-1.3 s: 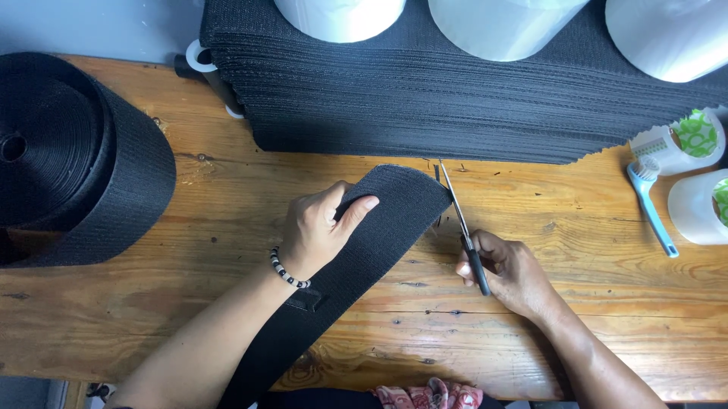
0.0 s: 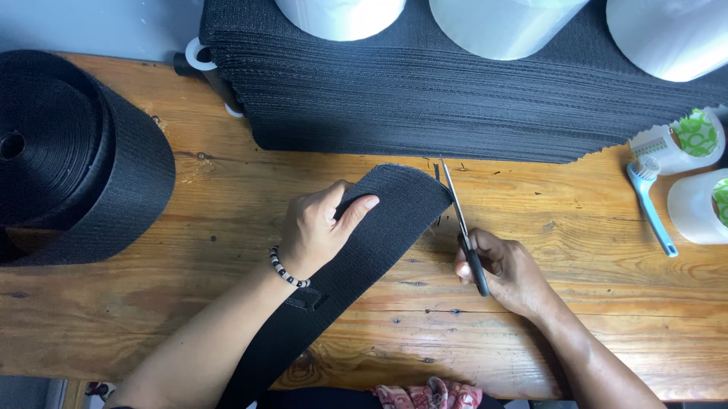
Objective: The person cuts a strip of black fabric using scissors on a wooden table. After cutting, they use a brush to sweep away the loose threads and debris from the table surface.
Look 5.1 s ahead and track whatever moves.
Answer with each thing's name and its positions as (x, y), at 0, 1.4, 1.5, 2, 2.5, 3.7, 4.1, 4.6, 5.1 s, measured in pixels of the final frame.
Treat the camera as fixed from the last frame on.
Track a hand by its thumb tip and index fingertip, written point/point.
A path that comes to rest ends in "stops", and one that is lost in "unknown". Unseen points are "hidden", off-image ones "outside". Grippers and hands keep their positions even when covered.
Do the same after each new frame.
right hand: (452, 265)/(461, 265) (455, 264)/(468, 264) (457, 264)/(471, 263) (465, 266)/(480, 265) (469, 259)/(482, 266) (449, 267)/(454, 269) (448, 266)/(454, 269) (444, 263)/(447, 262) (448, 264)/(443, 262)

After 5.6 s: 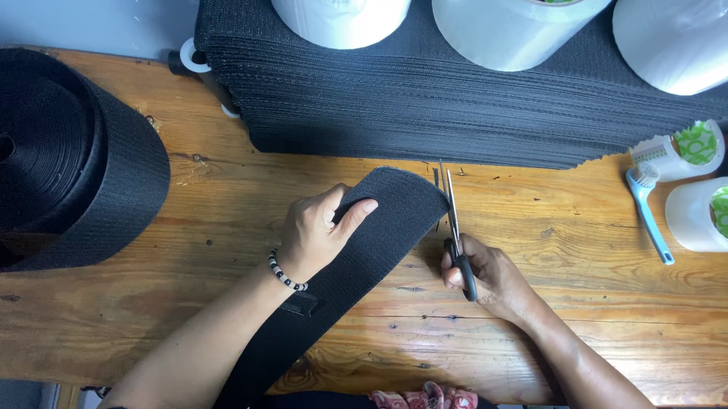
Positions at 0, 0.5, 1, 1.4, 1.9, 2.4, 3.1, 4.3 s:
black-handled scissors: (456, 235) (457, 234) (458, 233) (458, 233) (459, 234) (458, 233) (463, 234) (472, 240)
left hand: (371, 203)/(350, 208) (372, 204)/(353, 206) (372, 201)/(354, 206) (372, 204)/(352, 206) (372, 203)/(354, 207) (373, 205)/(355, 207) (371, 208)/(353, 210) (379, 215)/(361, 212)
right hand: (443, 270)/(445, 269) (441, 272)/(452, 263) (443, 271)/(454, 264) (444, 269)/(454, 263) (442, 269)/(452, 262) (444, 269)/(454, 264) (452, 272)/(466, 265) (467, 279)/(487, 263)

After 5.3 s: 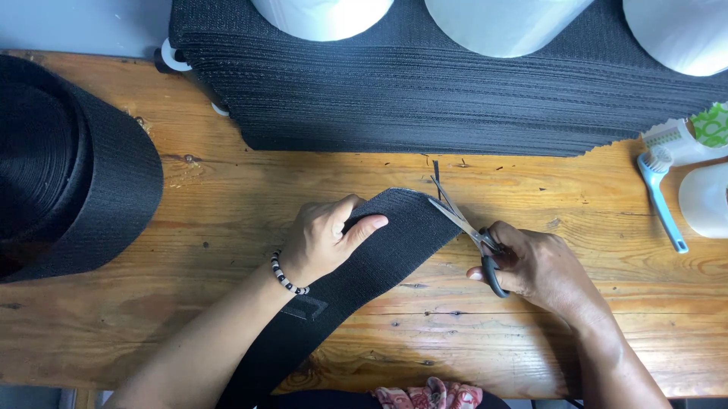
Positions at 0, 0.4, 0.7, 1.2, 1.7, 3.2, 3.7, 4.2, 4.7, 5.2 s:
black-handled scissors: (474, 235) (475, 236) (473, 235) (474, 235) (475, 236) (475, 240) (475, 245) (472, 237) (481, 212) (496, 193)
right hand: (472, 280)/(501, 261) (475, 278)/(505, 262) (472, 276)/(492, 261) (469, 278)/(491, 262) (471, 277)/(493, 262) (471, 287)/(498, 257) (470, 289)/(490, 271) (466, 272)/(487, 268) (475, 241)/(489, 232) (477, 219)/(489, 205)

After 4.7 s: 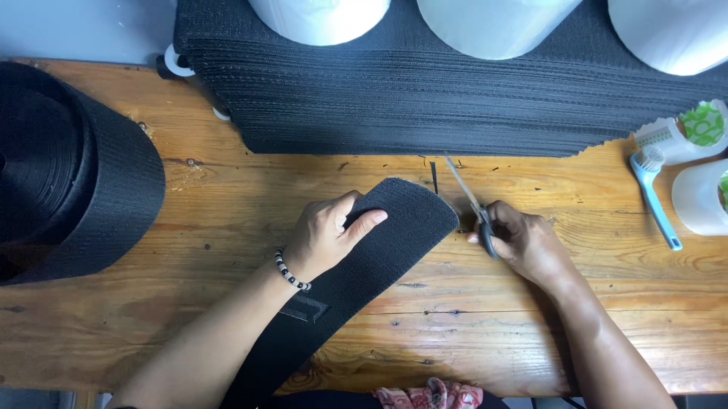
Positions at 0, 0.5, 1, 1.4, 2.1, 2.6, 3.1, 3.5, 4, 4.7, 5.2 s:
black fabric strip with logo: (325, 293) (321, 301) (317, 304) (316, 314) (367, 333) (415, 254) (472, 194) (487, 193) (490, 204) (494, 239) (432, 287)
black-handled scissors: (478, 211) (493, 195) (513, 184) (535, 204) (531, 250) stops
left hand: (379, 214)/(361, 211) (384, 210)/(362, 215) (388, 210)/(364, 217) (386, 226)/(356, 215) (500, 231)/(446, 212) (502, 255)/(519, 177) (283, 237)/(297, 187) (300, 240)/(299, 178) (304, 252)/(299, 179) (309, 301)/(325, 283) (460, 279)/(445, 252)
right hand: (473, 240)/(486, 231) (474, 218)/(486, 205) (512, 209)/(522, 192) (550, 220)/(555, 193) (473, 296)/(456, 260) (469, 233)/(474, 275) (543, 195)/(533, 219) (574, 189)/(568, 193) (584, 200)/(577, 201) (573, 217)/(558, 231) (467, 258)/(473, 274)

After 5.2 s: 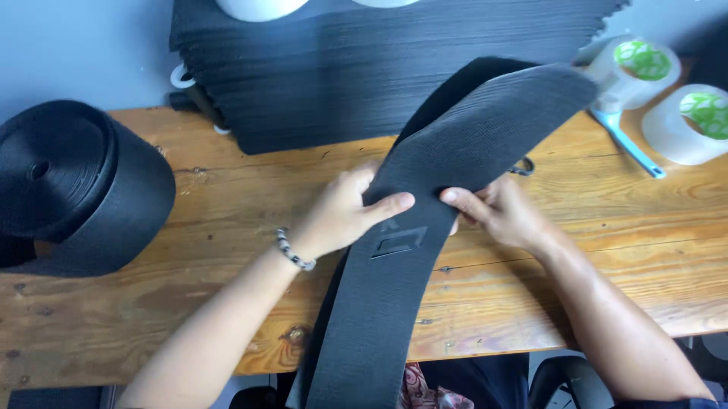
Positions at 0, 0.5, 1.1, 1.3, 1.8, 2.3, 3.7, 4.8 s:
black fabric strip with logo: (404, 222) (359, 149) (368, 174) (396, 170) (401, 187) (354, 210) (376, 176) (355, 163)
left hand: (415, 192)/(406, 182) (326, 89)/(325, 79) (233, 188)/(201, 147) (242, 213)/(245, 184) (264, 203)/(259, 197) (209, 191)/(207, 181) (234, 189)/(202, 155) (338, 150)/(320, 146)
right hand: (434, 194)/(446, 212) (416, 245)/(401, 216) (483, 200)/(494, 180) (514, 185)/(514, 168) (516, 197)/(534, 175) (508, 244)/(488, 232) (524, 187)/(511, 170) (410, 215)/(406, 181)

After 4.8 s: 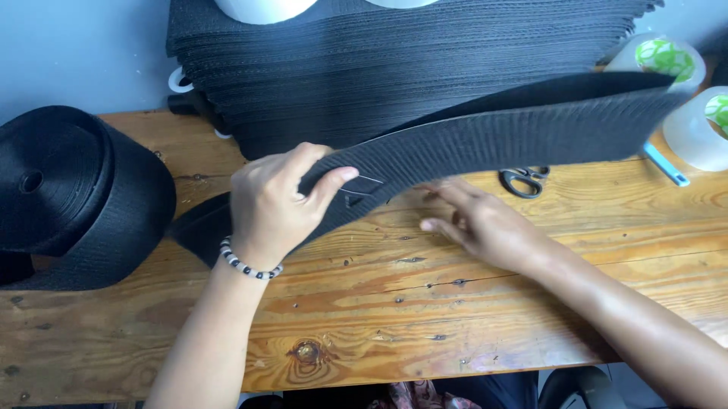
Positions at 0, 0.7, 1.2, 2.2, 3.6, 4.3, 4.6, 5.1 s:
black fabric strip with logo: (370, 180) (314, 152) (313, 154) (298, 151) (309, 159) stops
black-handled scissors: (514, 177) (491, 161) (471, 210) stops
light blue brush: (660, 160) (660, 160) (631, 124) (347, 160) (445, 135) (565, 137) (520, 134) (478, 136)
left hand: (351, 165)/(331, 161) (275, 155)/(251, 153) (269, 155)/(250, 154) (262, 153)/(237, 154) (275, 153)/(254, 155) (281, 153)/(257, 156) stops
right hand: (424, 229)/(419, 192) (496, 178)/(499, 160) (613, 141)/(638, 119) (366, 176)/(356, 173) (454, 149)/(438, 134) (571, 138)/(562, 131) (539, 139)/(519, 128) (486, 141)/(478, 133)

